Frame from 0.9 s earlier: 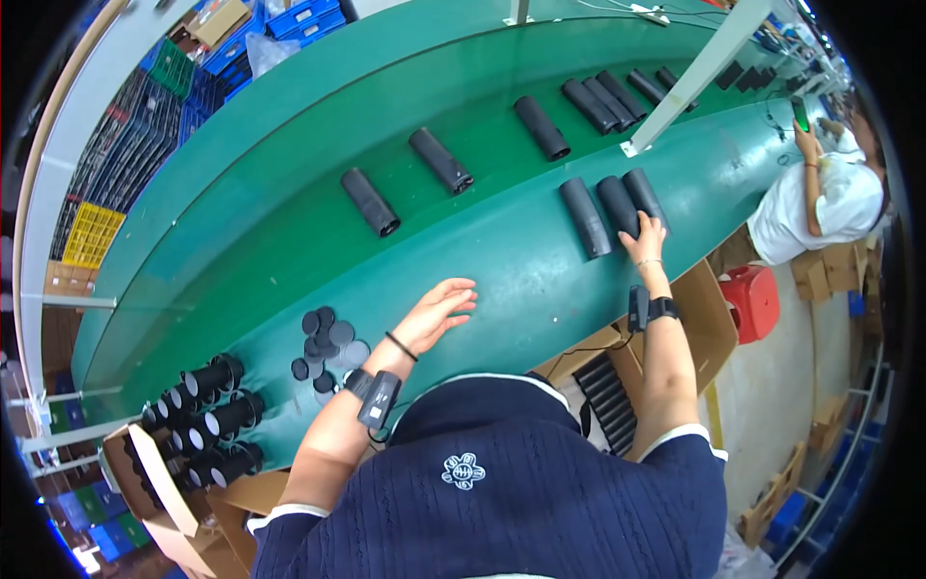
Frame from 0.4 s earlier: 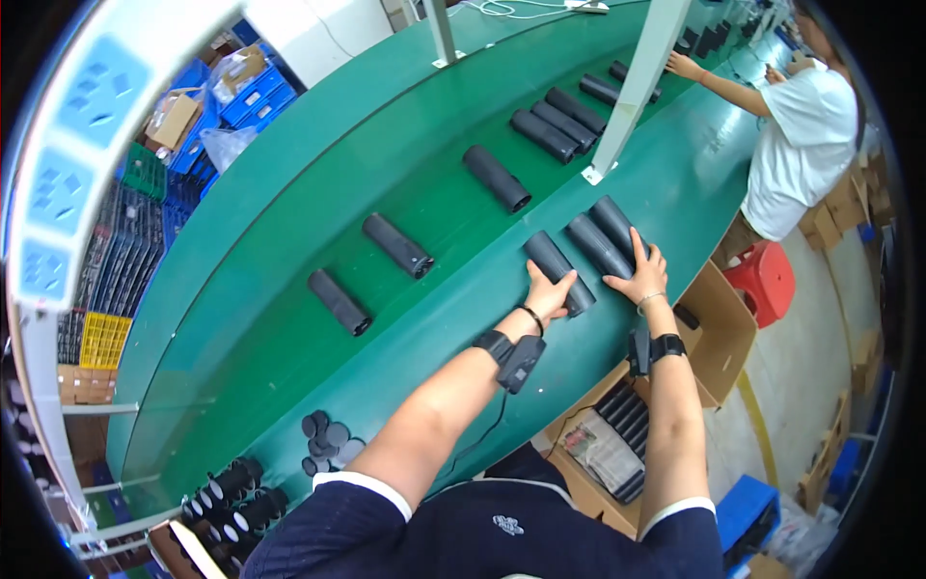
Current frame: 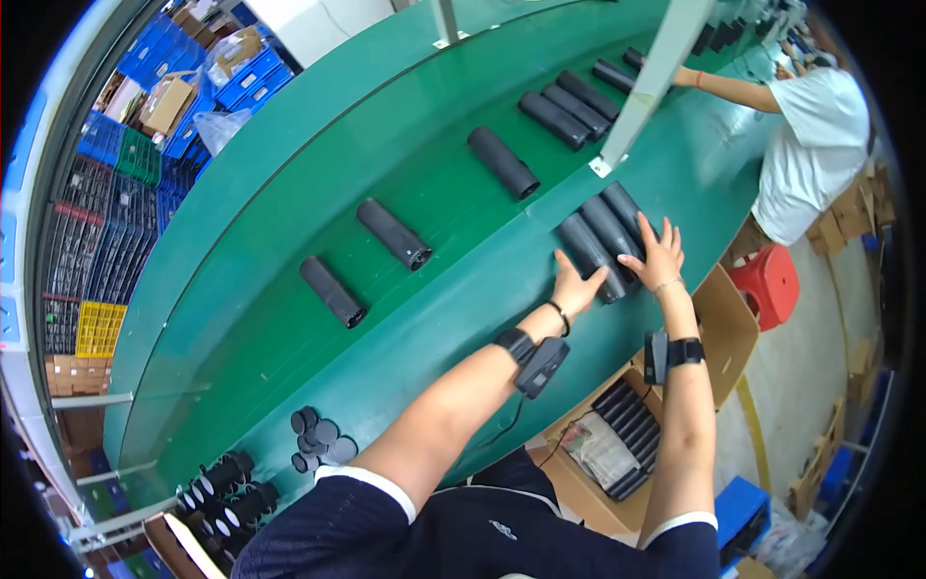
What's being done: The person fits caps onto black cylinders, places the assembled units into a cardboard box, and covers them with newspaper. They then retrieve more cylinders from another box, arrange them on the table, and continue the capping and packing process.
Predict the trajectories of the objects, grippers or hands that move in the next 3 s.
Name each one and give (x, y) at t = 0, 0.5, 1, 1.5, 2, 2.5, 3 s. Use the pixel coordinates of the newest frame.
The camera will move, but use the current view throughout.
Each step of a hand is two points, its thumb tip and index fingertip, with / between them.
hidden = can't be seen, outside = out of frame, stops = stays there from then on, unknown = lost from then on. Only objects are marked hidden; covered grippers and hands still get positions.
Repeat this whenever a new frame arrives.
black cylinder: (503, 162) (502, 157) (564, 280) (541, 292) (541, 292) (541, 292) hidden
black cylinder: (394, 234) (400, 224) (531, 293) (534, 292) (534, 292) (534, 292) hidden
black cylinder: (333, 291) (333, 291) (333, 291) (333, 291) (371, 232) (574, 359) hidden
left hand: (601, 273)/(555, 251) (426, 230)/(372, 229) (556, 313)/(509, 285) (431, 306)/(392, 284) (403, 219)/(376, 196) (605, 448)/(609, 443) (619, 466)/(617, 466)
right hand: (624, 254)/(637, 210) (503, 190)/(509, 148) (578, 322)/(592, 285) (571, 491)/(572, 476) (531, 547)/(536, 538) (582, 538)/(586, 531) (623, 494)/(624, 494)

